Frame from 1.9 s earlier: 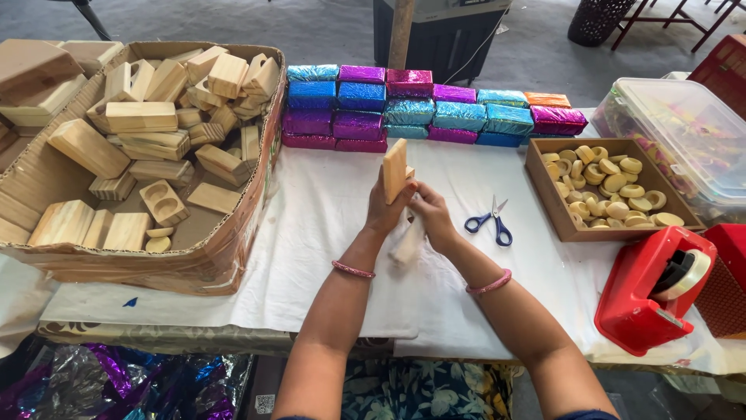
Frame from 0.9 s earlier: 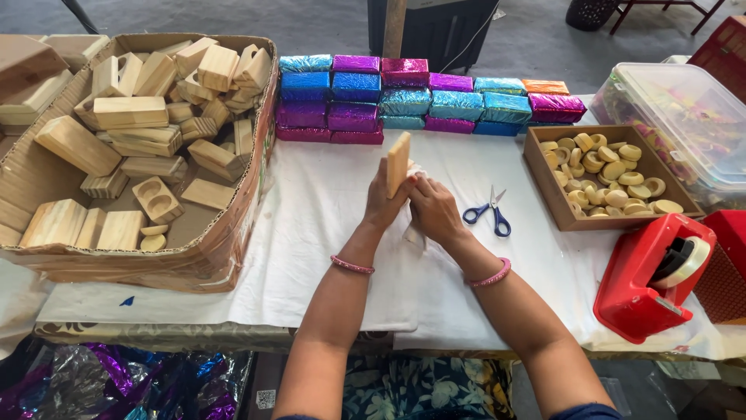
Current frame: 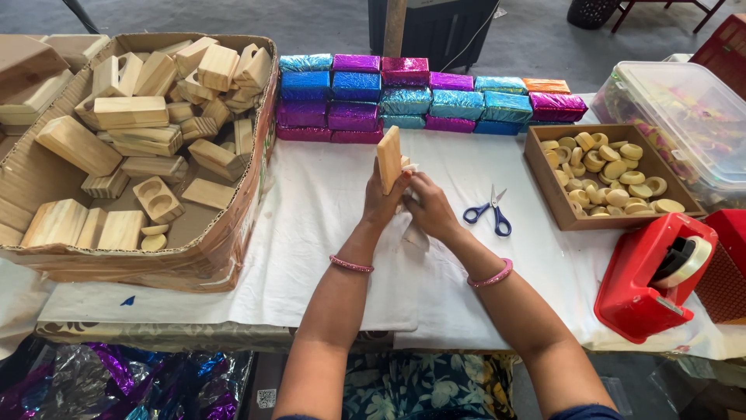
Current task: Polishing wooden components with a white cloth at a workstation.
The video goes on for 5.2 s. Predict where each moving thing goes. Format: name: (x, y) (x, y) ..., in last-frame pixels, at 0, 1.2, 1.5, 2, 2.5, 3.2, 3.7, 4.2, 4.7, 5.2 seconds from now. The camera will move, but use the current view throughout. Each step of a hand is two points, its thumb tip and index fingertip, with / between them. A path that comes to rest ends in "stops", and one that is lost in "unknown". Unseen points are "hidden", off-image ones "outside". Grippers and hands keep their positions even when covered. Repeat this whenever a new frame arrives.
wooden box with swivel lid: (390, 166) (374, 164) (379, 168) (380, 165) (371, 160) (388, 155) stops
white polishing cloth: (415, 229) (408, 232) (413, 234) (411, 229) (403, 217) (413, 225) (410, 215) (408, 204) stops
left hand: (409, 172)/(393, 152) (387, 164)/(386, 155) (395, 168)/(392, 157) (395, 167)/(392, 156) (381, 160)/(387, 151) (395, 163)/(397, 153) stops
right hand: (406, 199)/(400, 181) (403, 210)/(396, 195) (399, 211)/(393, 199) (401, 208)/(397, 195) (404, 209)/(394, 193) (403, 202)/(401, 185) stops

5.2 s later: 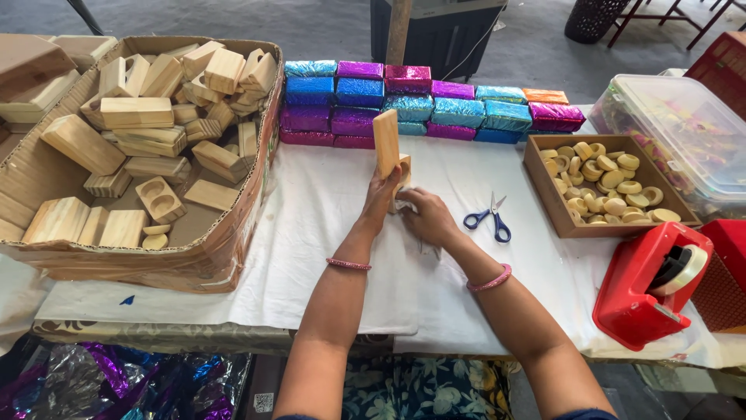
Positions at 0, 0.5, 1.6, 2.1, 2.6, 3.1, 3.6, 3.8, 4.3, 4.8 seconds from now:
wooden box with swivel lid: (389, 160) (398, 163) (428, 186) (424, 196) (424, 200) (421, 202) (425, 198) (422, 200) (421, 200) (417, 191)
white polishing cloth: (408, 215) (416, 230) (458, 149) (450, 151) (435, 154) (437, 150) (454, 142) (444, 150) (429, 162) (434, 153)
left hand: (396, 167)/(399, 159) (401, 170)/(408, 165) (431, 211)/(439, 183) (431, 209)/(440, 184) (431, 214)/(443, 194) (430, 210)/(440, 192) (431, 212)/(440, 190) (430, 211)/(438, 186) (428, 203)/(434, 182) (430, 209)/(436, 193)
right hand: (409, 211)/(400, 197) (416, 191)/(411, 176) (448, 177)/(442, 158) (422, 184)/(436, 149) (414, 196)/(416, 159) (414, 192)/(413, 157) (424, 183)/(430, 149) (422, 182)/(431, 152) (421, 192)/(417, 175) (423, 186)/(423, 169)

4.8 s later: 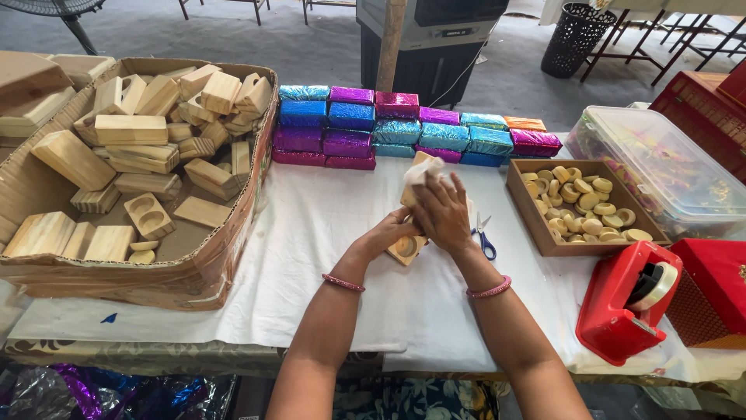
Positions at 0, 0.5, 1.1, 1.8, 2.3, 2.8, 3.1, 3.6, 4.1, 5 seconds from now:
wooden box with swivel lid: (409, 210) (409, 212) (386, 186) (397, 185) (394, 182) (382, 178) (379, 180) (385, 180) (382, 180) (371, 183)
white polishing cloth: (425, 174) (428, 175) (420, 194) (416, 197) (415, 230) (397, 225) (407, 255) (408, 255) (404, 254) (410, 224)
left hand: (421, 228)/(427, 212) (421, 230)/(427, 219) (398, 197)/(401, 185) (400, 198)/(396, 189) (398, 195)/(399, 189) (390, 192)/(384, 185) (388, 192)/(382, 181) (396, 197)/(384, 177) (395, 196)/(383, 183) (388, 192)/(376, 178)
right hand: (415, 205)/(415, 189) (411, 206)/(419, 175) (413, 211)/(407, 195) (410, 215)/(399, 205) (409, 214)/(400, 209) (392, 229)/(391, 224) (390, 232)/(384, 224) (393, 229)/(387, 223) (395, 229)/(392, 224) (412, 211)/(408, 203)

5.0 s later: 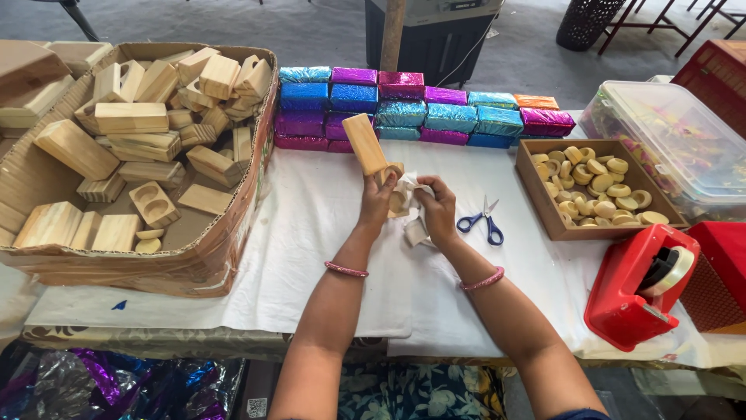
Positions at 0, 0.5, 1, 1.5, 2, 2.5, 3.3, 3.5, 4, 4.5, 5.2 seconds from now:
wooden box with swivel lid: (374, 165) (389, 169) (373, 166) (408, 184) (400, 171) (421, 177) (427, 179) (416, 154) (427, 213) (406, 186) (394, 172)
white polishing cloth: (414, 205) (418, 168) (412, 170) (425, 176) (419, 182) (428, 161) (413, 171) (401, 160) (456, 174) (460, 168) (423, 203)
left hand: (391, 173)/(380, 159) (396, 173)/(406, 166) (397, 174)/(393, 169) (425, 208)/(426, 188) (424, 203)/(416, 180) (410, 174)/(430, 178) (406, 178)/(429, 183) (389, 174)/(416, 168) (414, 178)/(441, 195) (381, 163)/(413, 176) (364, 161)/(399, 163)
right hand: (416, 193)/(412, 184) (411, 184)/(421, 156) (389, 199)/(409, 167) (439, 176)/(434, 179) (435, 177)/(428, 173) (424, 184)/(436, 154) (408, 189)/(420, 163) (392, 206)/(404, 163) (467, 161)/(473, 149) (470, 162)/(466, 144) (430, 186)/(419, 172)

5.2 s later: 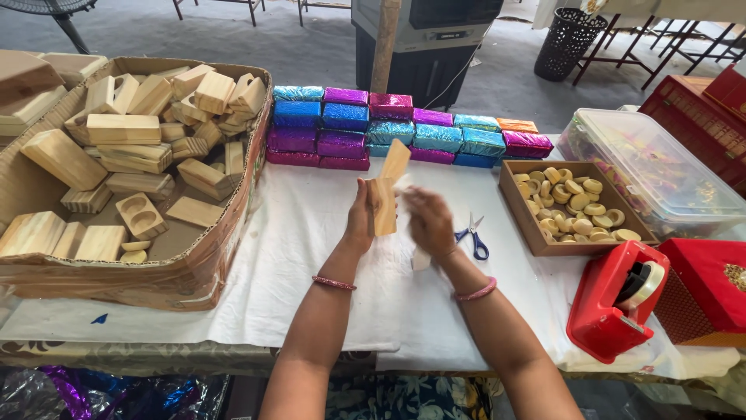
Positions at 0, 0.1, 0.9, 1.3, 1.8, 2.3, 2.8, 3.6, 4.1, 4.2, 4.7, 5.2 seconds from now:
wooden box with swivel lid: (386, 191) (387, 181) (403, 169) (388, 164) (391, 169) (406, 180) (398, 178) (398, 176) (399, 175) (396, 168) (358, 185) (403, 188)
white polishing cloth: (415, 222) (382, 195) (396, 188) (394, 188) (404, 214) (414, 238) (411, 240) (410, 241) (410, 242) (403, 209) (372, 225) (407, 226)
left hand: (358, 180)/(391, 183) (357, 181)/(393, 182) (404, 201)/(400, 185) (403, 199)/(387, 179) (408, 206)/(386, 170) (415, 214)/(400, 175) (411, 211)/(396, 175) (411, 210)/(395, 174) (410, 207)/(394, 174) (403, 195)/(391, 172) (339, 180)/(359, 174) (391, 187)/(400, 178)
right hand: (421, 206)/(411, 192) (398, 216)/(391, 198) (407, 207)/(401, 185) (407, 201)/(402, 186) (408, 199)/(407, 192) (415, 195)/(412, 193) (410, 202)/(410, 192) (409, 202)/(409, 191) (412, 200)/(410, 188) (406, 205)/(407, 184) (387, 237)/(383, 234) (415, 199)/(417, 193)

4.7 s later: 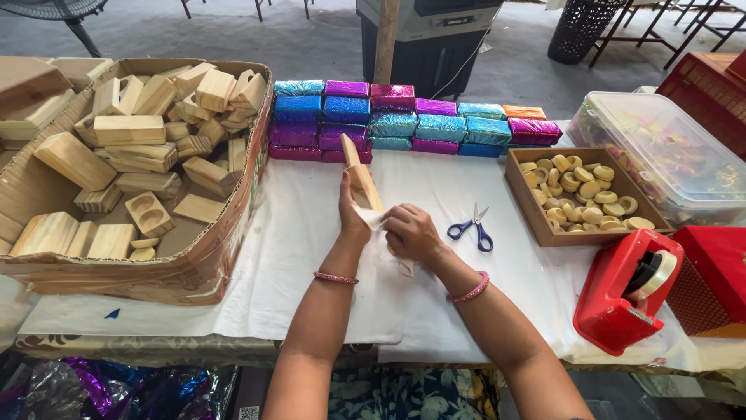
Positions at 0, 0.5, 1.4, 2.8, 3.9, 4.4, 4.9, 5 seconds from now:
wooden box with swivel lid: (361, 181) (406, 183) (388, 173) (389, 176) (388, 180) (401, 187) (384, 168) (386, 165)
white polishing cloth: (375, 220) (410, 221) (399, 228) (388, 209) (386, 208) (400, 193) (395, 199) (401, 193)
left hand: (342, 176)/(362, 169) (394, 181)/(404, 172) (394, 183)/(385, 166) (370, 175)/(385, 170) (368, 176)/(383, 171) (379, 179)/(397, 175) (373, 184)/(384, 161) (389, 189)/(392, 164)
right hand: (390, 232)/(386, 229) (418, 193)/(420, 187) (393, 219)/(394, 203) (394, 215)/(387, 202) (392, 217)/(383, 199) (403, 204)/(395, 189) (393, 209)/(390, 191) (402, 201)/(403, 185)

